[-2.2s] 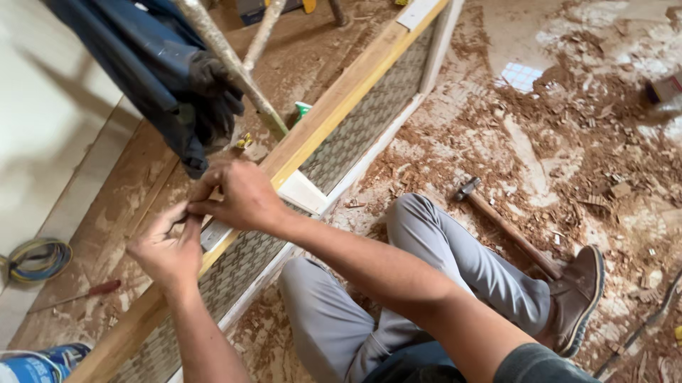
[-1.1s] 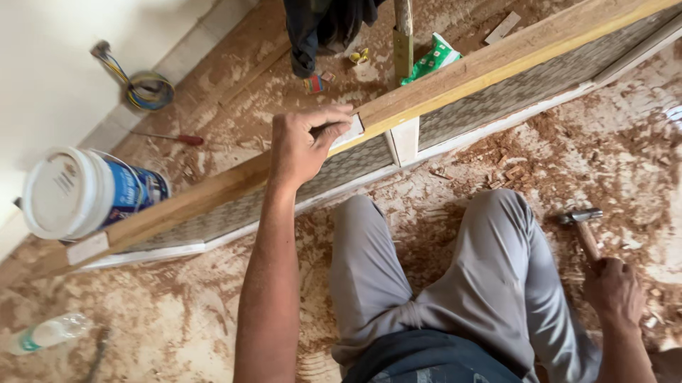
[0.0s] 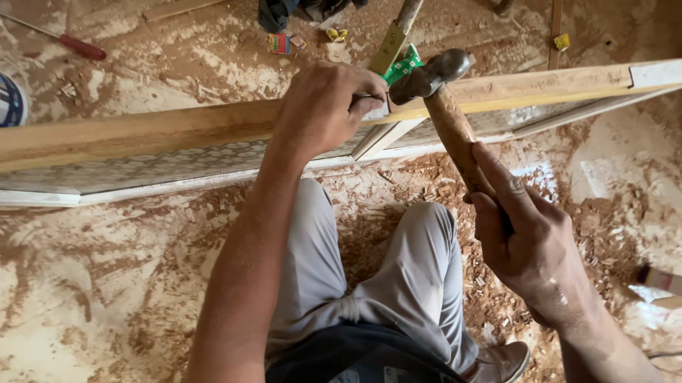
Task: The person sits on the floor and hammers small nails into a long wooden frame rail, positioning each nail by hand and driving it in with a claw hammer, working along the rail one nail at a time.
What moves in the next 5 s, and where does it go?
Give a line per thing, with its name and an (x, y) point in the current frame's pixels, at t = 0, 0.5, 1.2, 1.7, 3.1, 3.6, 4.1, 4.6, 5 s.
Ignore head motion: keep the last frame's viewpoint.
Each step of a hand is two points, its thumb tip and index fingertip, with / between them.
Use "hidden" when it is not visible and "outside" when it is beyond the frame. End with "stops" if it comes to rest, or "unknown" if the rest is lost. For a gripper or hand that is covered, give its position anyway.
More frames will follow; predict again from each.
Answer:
hammer with wooden handle: (454, 130) (449, 119) (432, 128) (452, 118) (431, 121) (435, 123) (434, 128) (459, 113) (433, 123)
left hand: (374, 104)/(380, 96) (382, 108)/(386, 101) (376, 109)/(385, 94) (357, 91)/(373, 61) (362, 91)/(376, 64) (356, 97)/(372, 59) (355, 97)/(369, 62) (355, 92)/(368, 58) (345, 101)/(368, 59)
right hand: (481, 198)/(481, 147) (481, 184)/(476, 137) (470, 196)/(462, 149) (486, 189)/(482, 144) (474, 185)/(450, 177) (481, 190)/(464, 173) (472, 189)/(455, 188) (481, 182)/(484, 137) (453, 195)/(441, 160)

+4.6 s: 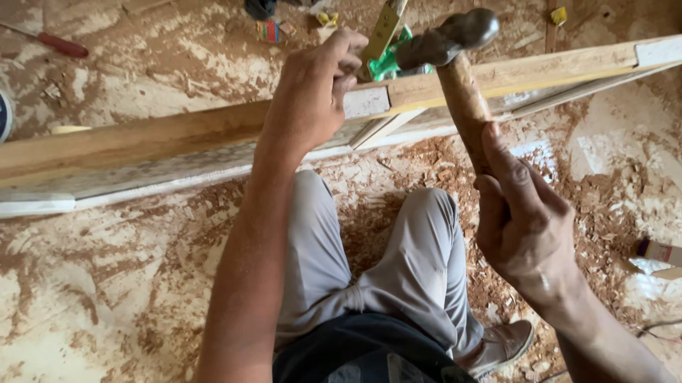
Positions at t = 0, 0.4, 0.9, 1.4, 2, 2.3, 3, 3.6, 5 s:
hammer with wooden handle: (465, 104) (421, 114) (422, 120) (385, 223) (377, 218) stops
left hand: (349, 79)/(362, 44) (340, 90)/(361, 45) (341, 87)/(361, 46) (332, 83)/(324, 66) (319, 92)/(304, 89) (325, 90)/(308, 83) (329, 91)/(309, 76) (327, 91)/(309, 80) (343, 82)/(335, 76)
right hand: (483, 168)/(486, 122) (454, 181)/(441, 147) (453, 187)/(441, 154) (396, 233)/(391, 212) (380, 169)/(381, 165) (378, 170)/(380, 165) (381, 170)/(386, 165) (383, 170)/(388, 166) (346, 86)/(342, 72)

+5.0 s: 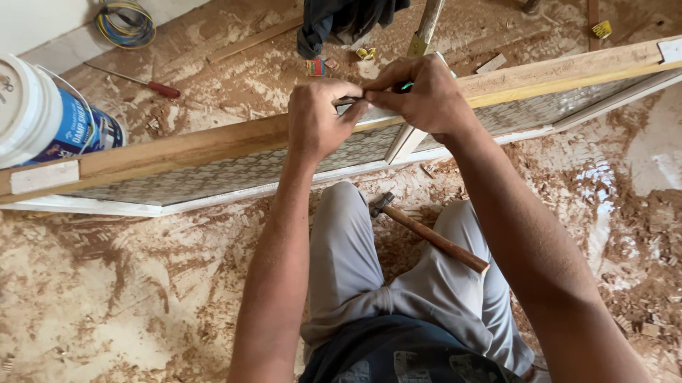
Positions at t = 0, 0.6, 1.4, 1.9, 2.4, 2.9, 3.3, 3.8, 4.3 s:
hammer with wooden handle: (426, 232) (426, 232) (416, 226) (463, 126) (438, 115) (432, 115) (435, 114) (444, 111) (429, 118)
left hand: (371, 98)/(364, 94) (362, 114)/(361, 113) (367, 110)/(364, 104) (375, 108)/(374, 103) (375, 107)/(375, 104) (378, 108)/(376, 105) (380, 112)/(376, 105) (383, 137)/(367, 69) (382, 131)/(367, 65)
right hand: (372, 100)/(368, 89) (443, 162)/(438, 163) (434, 246)/(432, 239) (495, 202)/(499, 153) (474, 186)/(465, 137) (474, 183)/(463, 136) (466, 186)/(460, 137) (470, 184)/(465, 141) (461, 189)/(457, 149)

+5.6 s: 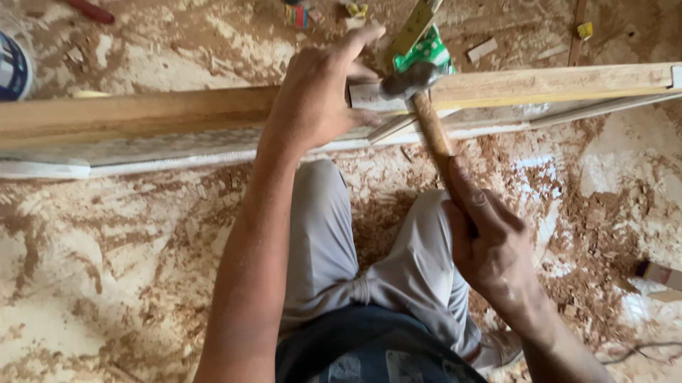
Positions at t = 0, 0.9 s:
left hand: (384, 120)/(379, 26) (384, 116)/(379, 12)

